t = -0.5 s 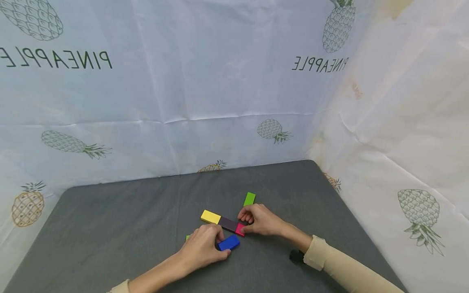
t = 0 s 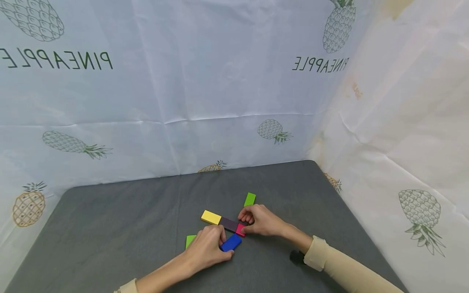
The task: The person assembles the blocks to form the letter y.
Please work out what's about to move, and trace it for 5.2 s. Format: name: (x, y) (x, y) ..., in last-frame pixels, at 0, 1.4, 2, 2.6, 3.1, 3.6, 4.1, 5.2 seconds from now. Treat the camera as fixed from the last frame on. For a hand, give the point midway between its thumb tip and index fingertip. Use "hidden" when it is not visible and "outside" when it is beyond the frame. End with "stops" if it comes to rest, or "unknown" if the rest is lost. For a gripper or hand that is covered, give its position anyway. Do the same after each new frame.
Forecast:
green rectangular block: (191, 243) (191, 243) (191, 243) (191, 243) (191, 243) (191, 243) (191, 247) (217, 266)
left hand: (228, 253) (230, 259) (233, 257) (233, 256) (230, 255) (207, 247) (198, 254) (225, 275)

